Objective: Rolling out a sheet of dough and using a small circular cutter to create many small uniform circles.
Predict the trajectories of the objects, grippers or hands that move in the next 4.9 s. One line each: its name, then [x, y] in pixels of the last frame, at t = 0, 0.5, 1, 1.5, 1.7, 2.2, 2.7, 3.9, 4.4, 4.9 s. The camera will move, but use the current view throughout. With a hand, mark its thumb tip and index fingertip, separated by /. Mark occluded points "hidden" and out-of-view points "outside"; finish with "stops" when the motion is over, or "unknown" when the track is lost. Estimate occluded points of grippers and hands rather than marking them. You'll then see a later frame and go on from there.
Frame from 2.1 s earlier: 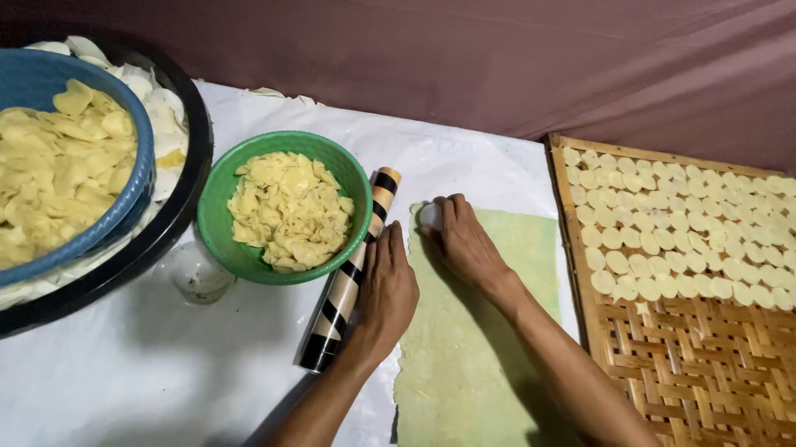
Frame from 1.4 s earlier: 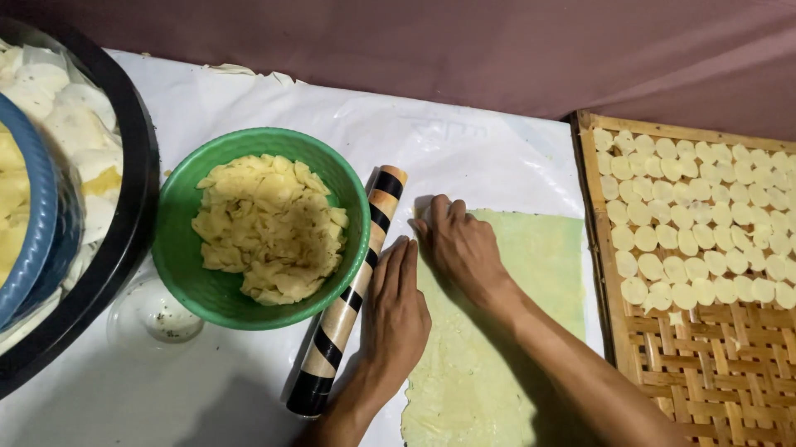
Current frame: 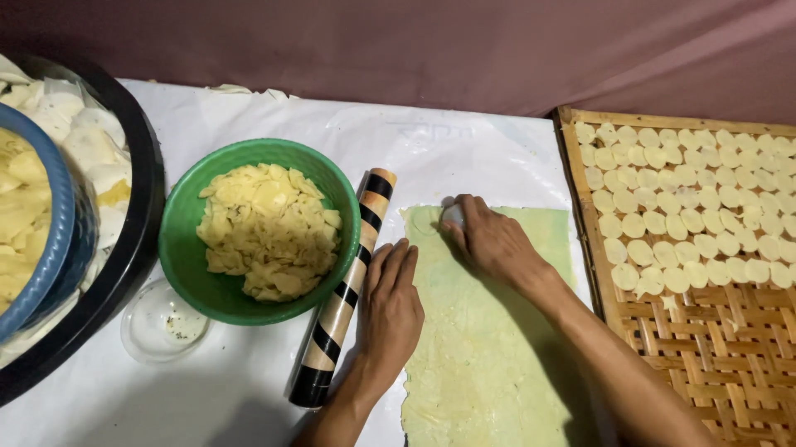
small translucent round plastic cutter: [453, 217] [482, 214] [472, 212] [510, 215] [502, 212] [514, 209] [533, 217] [556, 212] [554, 206] [417, 200]
left hand: [400, 282]/[415, 249] [402, 283]/[415, 250] [404, 283]/[415, 253] [397, 281]/[415, 248] [397, 280]/[415, 248] [395, 279]/[413, 248] [398, 281]/[418, 248] [396, 280]/[417, 247] [399, 279]/[415, 246] [394, 274]/[401, 240]
right hand: [445, 222]/[450, 211] [472, 224]/[493, 214] [466, 225]/[477, 214] [503, 221]/[520, 212] [494, 214]/[512, 214] [509, 212]/[514, 213] [526, 224]/[541, 209] [546, 218]/[566, 214] [543, 214]/[570, 214] [413, 201]/[420, 192]

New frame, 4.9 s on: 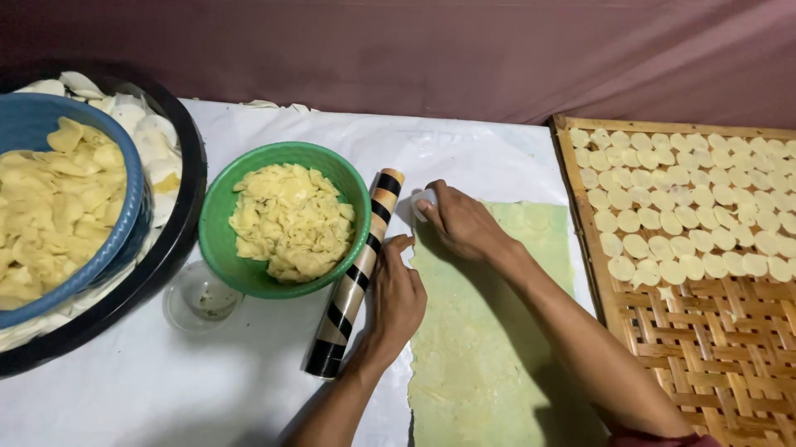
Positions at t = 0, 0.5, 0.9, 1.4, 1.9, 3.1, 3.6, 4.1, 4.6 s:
small translucent round plastic cutter: [424, 202] [433, 249] [418, 246] [415, 250] [422, 215] [440, 265] [440, 261] [472, 258] [463, 259]
left hand: [404, 270]/[410, 238] [388, 270]/[389, 230] [392, 270]/[391, 232] [393, 273]/[390, 232] [395, 267]/[396, 224] [394, 263]/[399, 228] [398, 261]/[399, 225] [395, 258]/[394, 224] [396, 263]/[402, 226]
right hand: [421, 203]/[428, 196] [436, 262]/[443, 243] [413, 260]/[432, 242] [413, 261]/[429, 248] [418, 216]/[426, 208] [433, 278]/[452, 258] [431, 273]/[450, 254] [467, 273]/[477, 246] [452, 268]/[472, 252]

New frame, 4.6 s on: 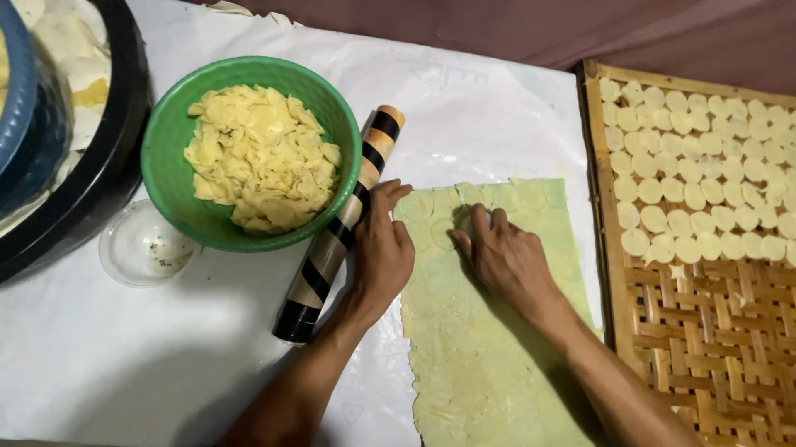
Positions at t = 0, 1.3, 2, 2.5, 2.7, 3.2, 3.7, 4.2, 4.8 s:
small translucent round plastic cutter: [465, 226] [491, 221] [527, 224] [523, 220] [520, 222] [569, 214] [547, 214] [545, 217] [434, 265]
right hand: [452, 235]/[475, 219] [482, 232]/[499, 214] [514, 240]/[531, 213] [505, 223]/[524, 223] [512, 228]/[526, 221] [551, 219]/[571, 207] [541, 223]/[558, 214] [536, 227]/[552, 223] [426, 285]/[437, 250]

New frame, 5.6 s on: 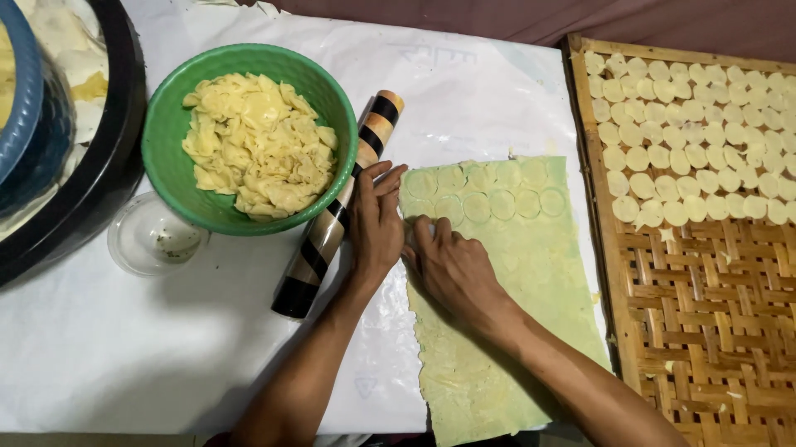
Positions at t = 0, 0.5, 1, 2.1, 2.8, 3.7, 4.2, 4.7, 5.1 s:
small translucent round plastic cutter: [412, 235] [450, 240] [444, 239] [472, 236] [516, 237] [502, 231] [530, 233] [527, 226] [542, 227]
right hand: [406, 250]/[425, 229] [445, 255]/[458, 231] [432, 252]/[446, 231] [465, 248]/[477, 229] [508, 251]/[523, 227] [497, 240]/[505, 224] [524, 244]/[539, 229] [515, 236]/[533, 228] [538, 244]/[546, 232]

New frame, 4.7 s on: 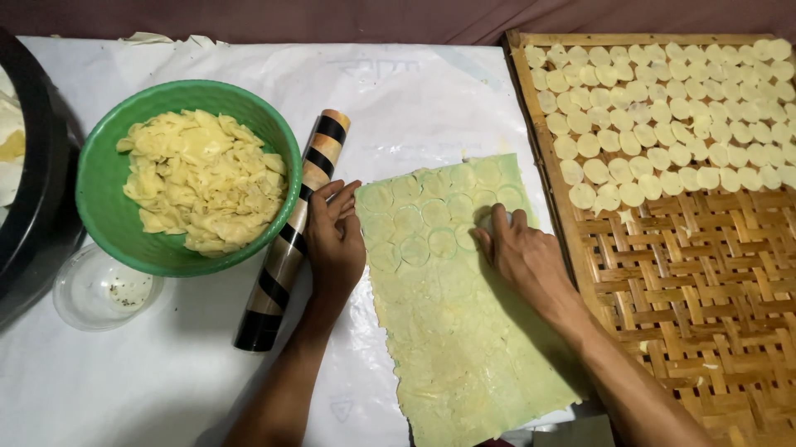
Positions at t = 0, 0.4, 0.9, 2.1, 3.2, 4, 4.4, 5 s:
small translucent round plastic cutter: [488, 225] [501, 224] [516, 219] [531, 408] [381, 259] [403, 253] stops
left hand: [349, 219]/[345, 186] [348, 218]/[342, 185] [350, 218]/[344, 187] [350, 213]/[335, 182] [349, 199]/[334, 164] stops
right hand: [477, 237]/[495, 225] [499, 242]/[507, 228] [505, 231]/[529, 216] [519, 383]/[524, 386] [369, 272]/[397, 245] [384, 272]/[401, 239] [397, 266]/[413, 235] [393, 268]/[408, 241]

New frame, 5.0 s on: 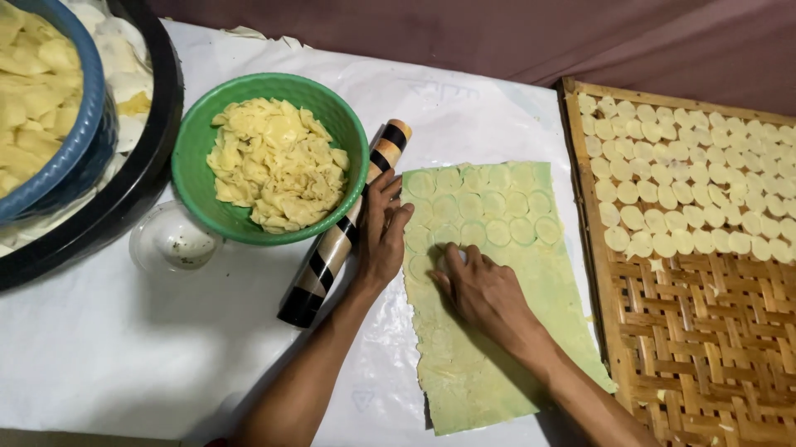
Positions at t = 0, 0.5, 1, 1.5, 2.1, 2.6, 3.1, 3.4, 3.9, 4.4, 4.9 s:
small translucent round plastic cutter: [444, 261] [488, 262] [475, 256] [482, 258] [501, 260] [499, 255] [535, 259] [529, 253] [545, 246] [556, 254] [556, 254]
right hand: [433, 276]/[449, 254] [481, 275]/[493, 248] [458, 262]/[485, 254] [477, 267]/[481, 253] [486, 269]/[511, 264] [492, 262]/[507, 256] [532, 271]/[544, 253] [516, 264]/[534, 256] [541, 257]/[548, 249] [550, 265]/[564, 254] [549, 264]/[565, 256]

